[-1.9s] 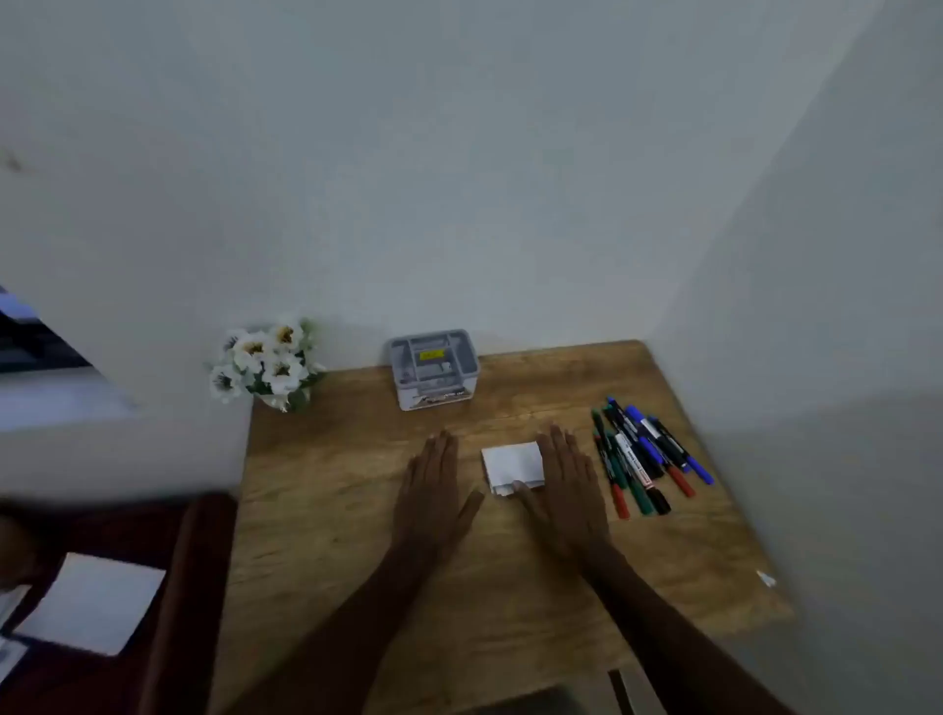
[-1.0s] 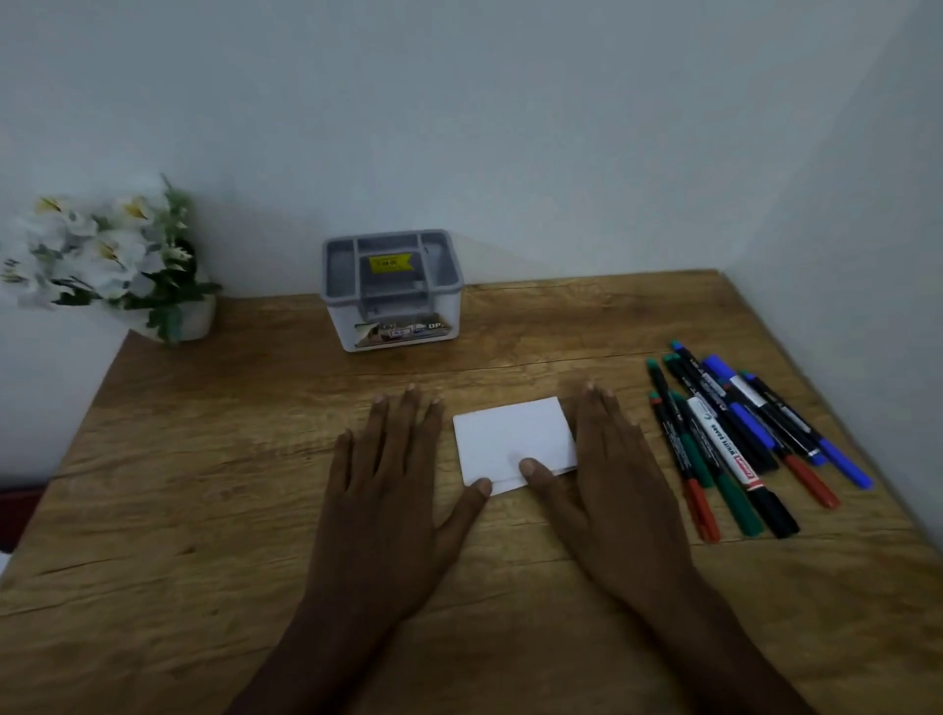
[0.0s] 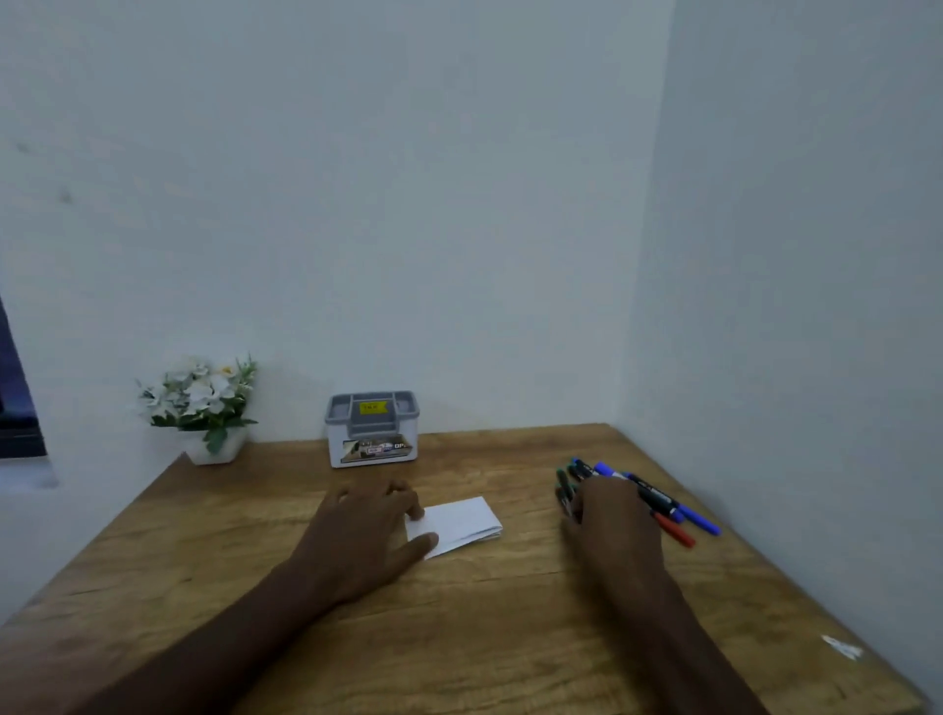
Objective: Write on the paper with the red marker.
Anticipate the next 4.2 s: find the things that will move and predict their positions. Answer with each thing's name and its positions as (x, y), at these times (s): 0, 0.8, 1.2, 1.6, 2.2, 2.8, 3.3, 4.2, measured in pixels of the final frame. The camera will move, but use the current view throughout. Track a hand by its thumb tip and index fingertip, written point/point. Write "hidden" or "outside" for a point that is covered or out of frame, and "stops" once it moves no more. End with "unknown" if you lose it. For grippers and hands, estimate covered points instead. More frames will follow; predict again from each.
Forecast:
small stack of white paper: (455, 525) (472, 545) (458, 552) stops
red marker with black barrel: (564, 504) (471, 465) (465, 470) (442, 474) (451, 465) (473, 461) (461, 479) (475, 497)
left hand: (435, 530)/(420, 517) (463, 536)/(432, 506) (435, 490)/(442, 483) (426, 484)/(437, 489) (432, 474)/(443, 461) (421, 533)/(442, 499) (405, 531)/(432, 491) (414, 538)/(436, 507)
right hand: (574, 512)/(576, 515) (449, 463)/(449, 477) (439, 479)/(436, 474) (437, 483)/(435, 473) (438, 465)/(422, 475) (451, 472)/(448, 468) (427, 519)/(423, 514) (444, 524)/(433, 524)

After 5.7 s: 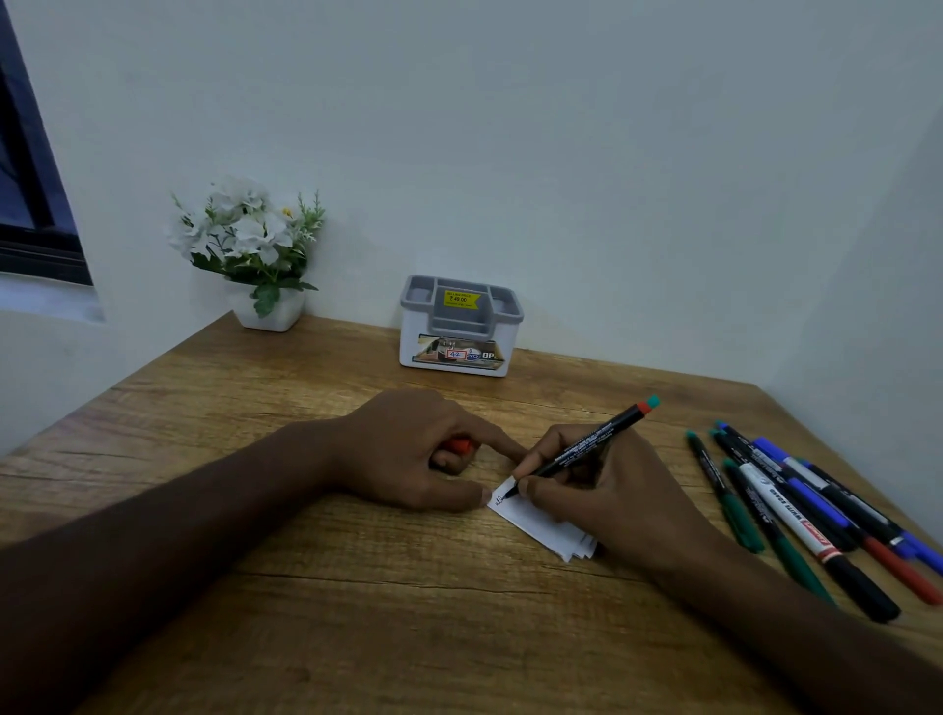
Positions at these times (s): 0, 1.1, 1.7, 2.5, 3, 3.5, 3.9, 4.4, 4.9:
red marker with black barrel: (579, 450) (584, 441) (587, 440) (589, 437) (595, 434) (612, 434) (597, 441) stops
left hand: (490, 485)/(530, 443) (493, 485)/(526, 445) (494, 483)/(530, 442) (490, 485)/(528, 445) (492, 488)/(532, 444) (493, 489)/(525, 448) (488, 490)/(498, 469) (495, 488)/(503, 472) (493, 489)/(498, 478)
right hand: (522, 478)/(518, 481) (528, 474)/(524, 473) (531, 472)/(526, 470) (534, 466)/(530, 468) (536, 463)/(532, 462) (551, 464)/(546, 459) (538, 462)/(535, 463) (546, 457)/(542, 456) (546, 460)/(543, 459)

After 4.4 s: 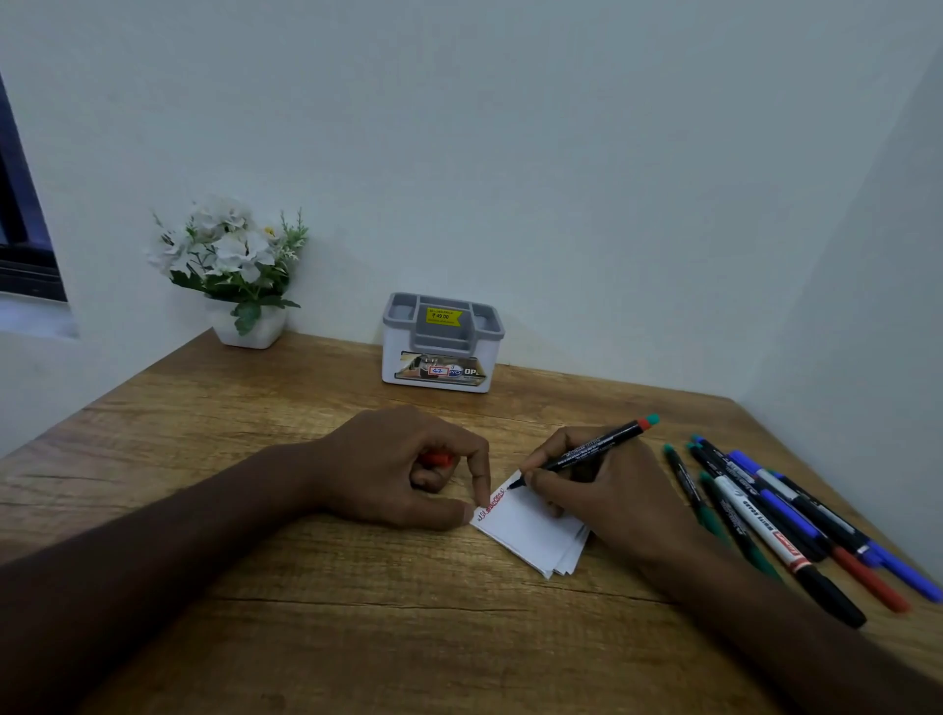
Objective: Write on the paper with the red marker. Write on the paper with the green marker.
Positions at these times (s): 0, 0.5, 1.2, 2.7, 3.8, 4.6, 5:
red marker with black barrel: (584, 453) (581, 454) (594, 451) (585, 430) (598, 252) (492, 298) (492, 298)
green marker with black barrel: (693, 492) (693, 492) (693, 492) (693, 492) (693, 492) (693, 492) (714, 504)
left hand: (476, 505)/(485, 488) (474, 506)/(480, 495) (475, 508)/(481, 494) (486, 440)/(504, 409) (506, 508)/(535, 466) (493, 502)/(523, 463) (511, 503)/(541, 466)
right hand: (527, 473)/(524, 472) (527, 476)/(524, 475) (540, 460)/(537, 466) (568, 421)/(556, 415) (594, 240)/(579, 259) (592, 388)/(605, 414) (675, 484)/(707, 496)

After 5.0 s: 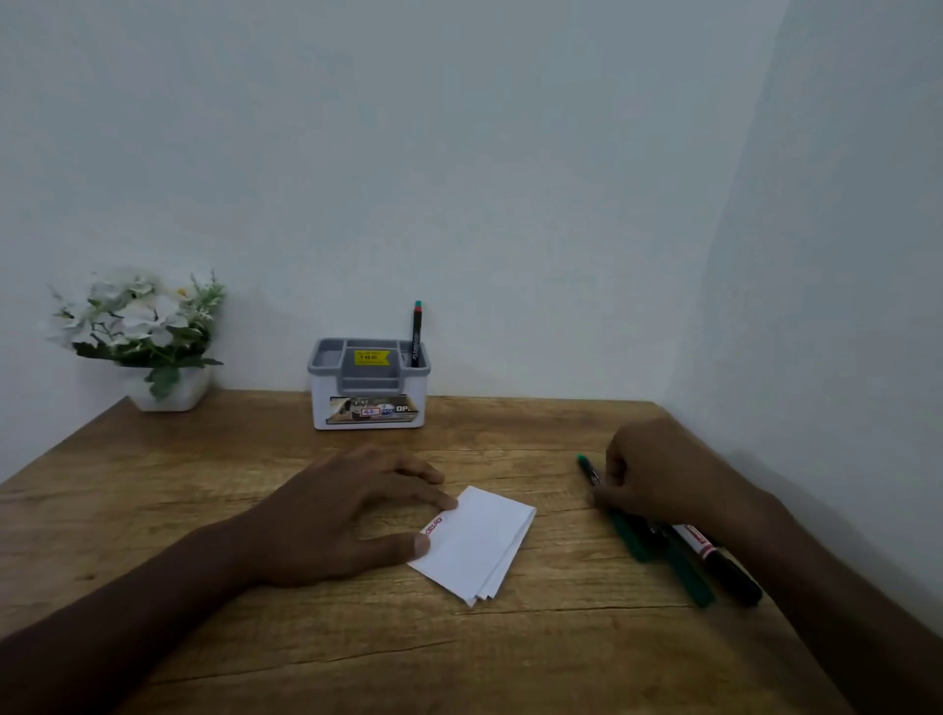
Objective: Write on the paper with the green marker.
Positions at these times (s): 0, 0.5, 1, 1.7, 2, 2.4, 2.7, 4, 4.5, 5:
small stack of white paper: (474, 543) (474, 543) (474, 543) (464, 547) (458, 549) (450, 554) stops
green marker with black barrel: (614, 509) (459, 460) (420, 447) (502, 435) (491, 458) (484, 464) (478, 469) (489, 466) (493, 465) (504, 460)
left hand: (431, 540)/(461, 497) (419, 455)/(449, 451) (419, 455)/(429, 480) (440, 552)/(420, 501) (438, 548)/(429, 500) (438, 547)/(432, 503) (434, 547)/(425, 510) (435, 547)/(422, 518) stops
right hand: (593, 493)/(622, 500) (466, 459)/(463, 446) (448, 447)/(438, 448) (475, 448)/(473, 456) (467, 488)/(460, 483) (466, 492)/(461, 495) (461, 493)/(458, 499) (473, 485)/(467, 489) (475, 483)/(471, 486) (480, 480)/(478, 482)

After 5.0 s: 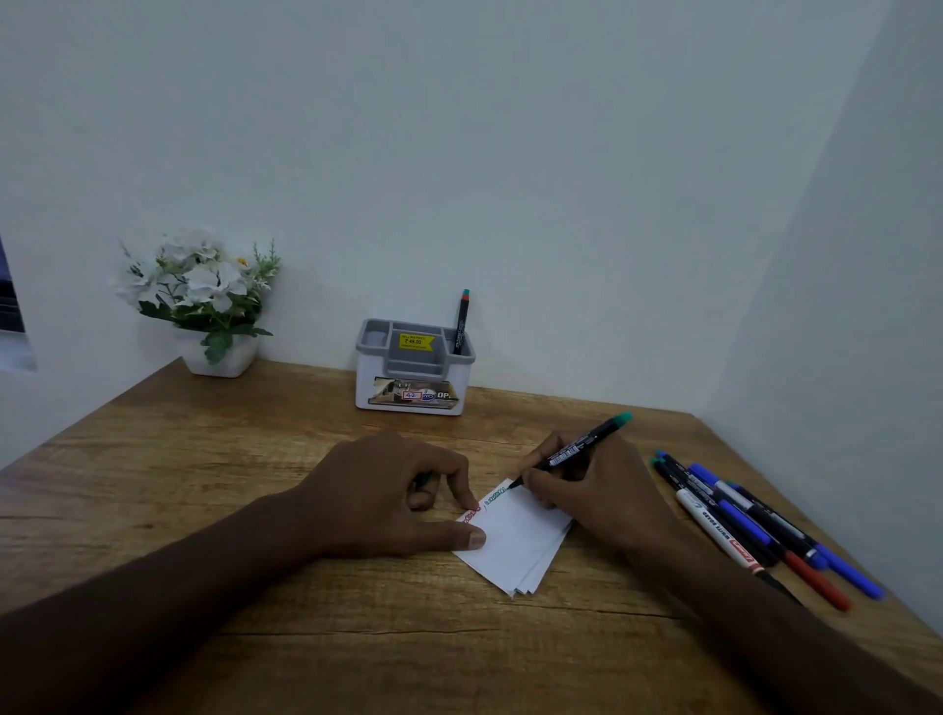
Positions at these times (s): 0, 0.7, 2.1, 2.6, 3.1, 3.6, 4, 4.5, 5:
green marker with black barrel: (570, 451) (571, 447) (544, 447) (523, 437) (405, 294) (386, 278) (377, 333) stops
green marker with black barrel: (675, 518) (675, 518) (675, 518) (675, 518) (675, 518) (675, 518) (675, 518) (704, 551) (573, 417)
left hand: (486, 533)/(467, 506) (485, 533)/(472, 499) (459, 459)/(477, 418) (492, 462)/(501, 406) (418, 327)/(407, 319) (387, 289)/(371, 290) (433, 362)/(420, 338) (521, 526)/(527, 498) (531, 458)/(544, 439)
right hand: (526, 471)/(524, 473) (527, 468)/(525, 468) (528, 440)/(517, 431) (515, 428)/(504, 424) (488, 453)/(491, 440) (491, 461)/(492, 458) (524, 444)/(522, 445) (657, 530)/(686, 524) (563, 416)/(566, 409)

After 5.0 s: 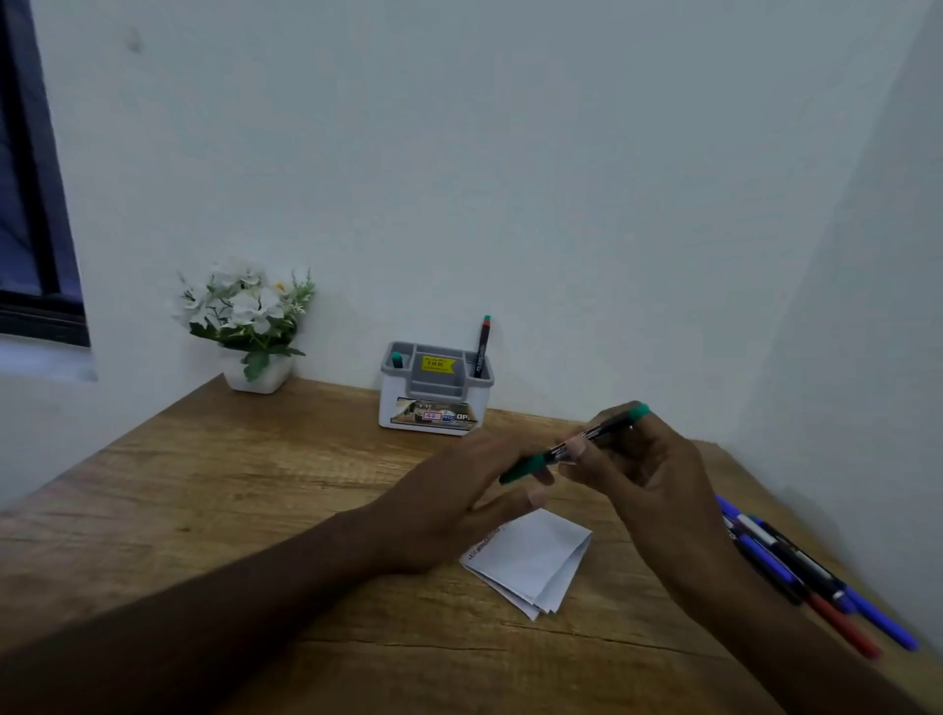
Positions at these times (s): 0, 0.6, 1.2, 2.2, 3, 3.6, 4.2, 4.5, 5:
green marker with black barrel: (575, 444) (533, 437) (541, 459) (573, 479) (534, 511) (541, 511) (550, 507) stops
left hand: (542, 482)/(556, 464) (506, 453)/(518, 466) (520, 466)/(524, 490) (478, 521)/(509, 498) (479, 538)/(511, 501) stops
right hand: (573, 442)/(577, 435) (530, 490)/(539, 473) (542, 472)/(549, 481) (538, 482)/(526, 482) (495, 545)/(488, 542) (504, 543)/(495, 538) (510, 539)/(502, 533) (510, 535)/(504, 529) (513, 532)/(507, 526)

